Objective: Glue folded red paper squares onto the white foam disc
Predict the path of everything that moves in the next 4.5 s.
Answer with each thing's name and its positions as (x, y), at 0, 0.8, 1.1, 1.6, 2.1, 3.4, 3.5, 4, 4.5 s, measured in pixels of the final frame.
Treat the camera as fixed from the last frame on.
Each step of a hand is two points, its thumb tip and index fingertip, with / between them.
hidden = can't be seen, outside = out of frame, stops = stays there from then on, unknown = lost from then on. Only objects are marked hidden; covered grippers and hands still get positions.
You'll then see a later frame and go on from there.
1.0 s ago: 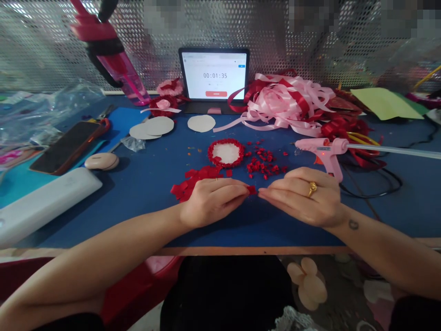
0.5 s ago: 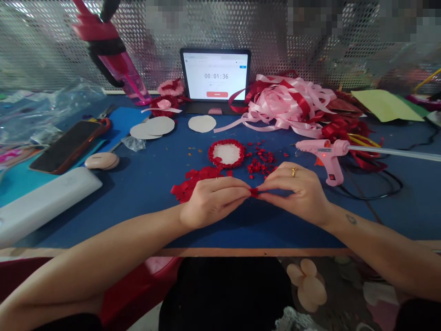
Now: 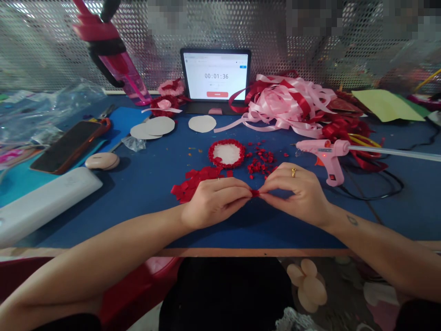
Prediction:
left hand: (249, 199)/(253, 198) (249, 197)/(252, 195) (249, 197)/(253, 194) (247, 196)/(253, 193) (246, 196)/(252, 196) (248, 197)/(252, 197) (248, 198)/(251, 198) (246, 200)/(245, 206) (246, 200)/(244, 206)
right hand: (260, 193)/(261, 194) (261, 195)/(259, 196) (261, 196)/(257, 196) (259, 197)/(255, 195) (259, 198)/(256, 200) (260, 196)/(258, 198) (260, 196)/(258, 197) (257, 200)/(258, 205) (258, 199)/(260, 205)

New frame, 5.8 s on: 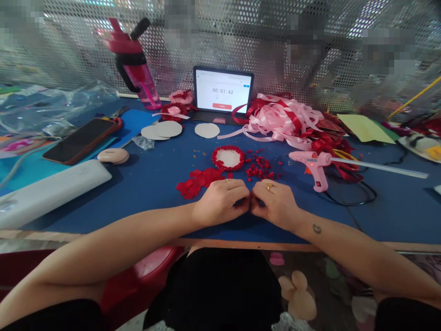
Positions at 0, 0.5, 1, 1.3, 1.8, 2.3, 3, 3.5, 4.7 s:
small red paper square: (251, 196) (249, 185) (251, 187) (251, 187) (260, 180) (261, 182) (262, 188) stops
left hand: (246, 197)/(245, 202) (245, 187)/(248, 188) (247, 190)/(250, 191) (247, 191)/(249, 193) (233, 175)/(240, 172) (214, 156)/(220, 153) (227, 179)/(229, 178) (230, 176)/(227, 179) (254, 219)/(258, 210)
right hand: (255, 196)/(256, 202) (257, 189)/(257, 190) (255, 191)/(254, 192) (255, 191)/(255, 195) (261, 182)/(263, 186) (265, 182)/(261, 182) (266, 174)/(274, 183) (270, 172)/(271, 177) (307, 178)/(311, 175)

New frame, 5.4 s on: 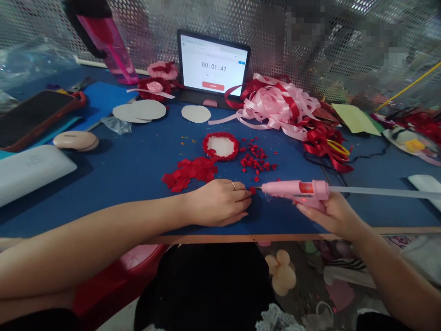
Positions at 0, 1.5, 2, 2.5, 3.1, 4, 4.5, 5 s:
pink hot glue gun: (302, 191) (296, 192) (292, 185) (288, 178) (313, 150) stops
right hand: (299, 208)/(288, 197) (297, 210)/(277, 193) unknown

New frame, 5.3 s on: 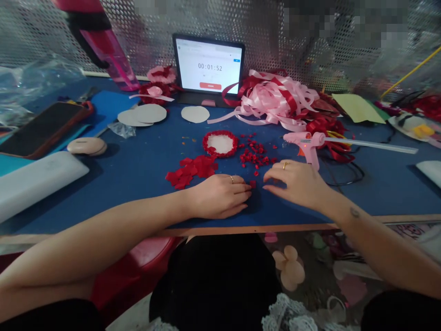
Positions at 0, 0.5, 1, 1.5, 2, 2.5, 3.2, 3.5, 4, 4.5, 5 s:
small red paper square: (252, 184) (252, 185) (240, 173) (242, 172) (243, 177) stops
left hand: (247, 206)/(252, 197) (246, 206)/(252, 198) (238, 179)/(241, 175) (237, 174)/(233, 175) (238, 183)/(240, 179) (239, 177)/(241, 178) (239, 178)/(242, 180) (239, 178)/(243, 180) (238, 179)/(243, 181) (237, 177)/(241, 176) (235, 178)/(239, 180)
right hand: (266, 183)/(267, 181) (259, 185)/(258, 185) (257, 166)/(256, 167) (257, 176)/(252, 175) (255, 182)/(251, 184) (249, 175)/(248, 172) (250, 178)/(246, 175) (250, 178)/(246, 177) (250, 180)/(247, 182) (249, 180)/(245, 179) (246, 184)/(243, 184)

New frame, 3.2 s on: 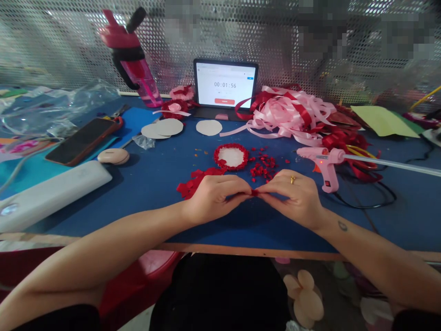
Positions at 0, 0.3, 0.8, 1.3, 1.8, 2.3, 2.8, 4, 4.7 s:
left hand: (249, 195)/(253, 197) (249, 195)/(254, 197) (249, 196)/(254, 198) (248, 194)/(251, 193) (245, 193)/(249, 196) (246, 195)/(249, 195) (242, 198)/(250, 198) (246, 201)/(242, 208) (249, 197)/(252, 197)
right hand: (261, 195)/(257, 192) (262, 195)/(257, 193) (261, 197)/(258, 198) (260, 197)/(255, 196) (257, 200)/(253, 200) (257, 198)/(253, 198) (256, 200)/(252, 201) (256, 202)/(255, 206) (260, 200)/(257, 201)

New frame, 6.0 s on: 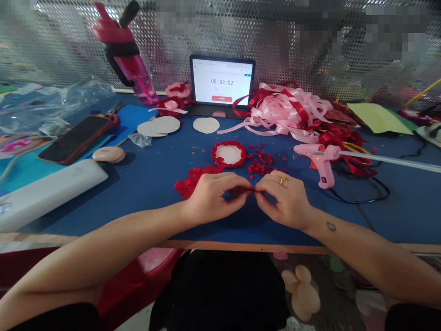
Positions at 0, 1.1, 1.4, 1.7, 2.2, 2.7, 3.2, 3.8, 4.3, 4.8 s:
pink hot glue gun: (321, 156) (321, 156) (321, 156) (321, 156) (321, 156) (321, 156) (321, 156) (336, 161) (300, 186) (296, 189)
small red paper square: (254, 189) (251, 193) (251, 200) (252, 201) (251, 192) (249, 183) (248, 179) (244, 178) stops
left hand: (246, 192)/(251, 189) (245, 196)/(246, 201) (248, 203)/(240, 211) (249, 205)/(240, 213) (246, 192)/(250, 194) (245, 187)/(246, 187) (242, 183)/(244, 184) (238, 180)/(240, 182) stops
right hand: (259, 193)/(255, 194) (256, 197)/(254, 199) (255, 201)/(257, 208) (255, 201)/(258, 208) (255, 196)/(257, 196) (273, 183)/(282, 191) (329, 179)/(339, 177) (317, 174)/(310, 183) (291, 199)/(284, 200) (287, 202)/(278, 198)

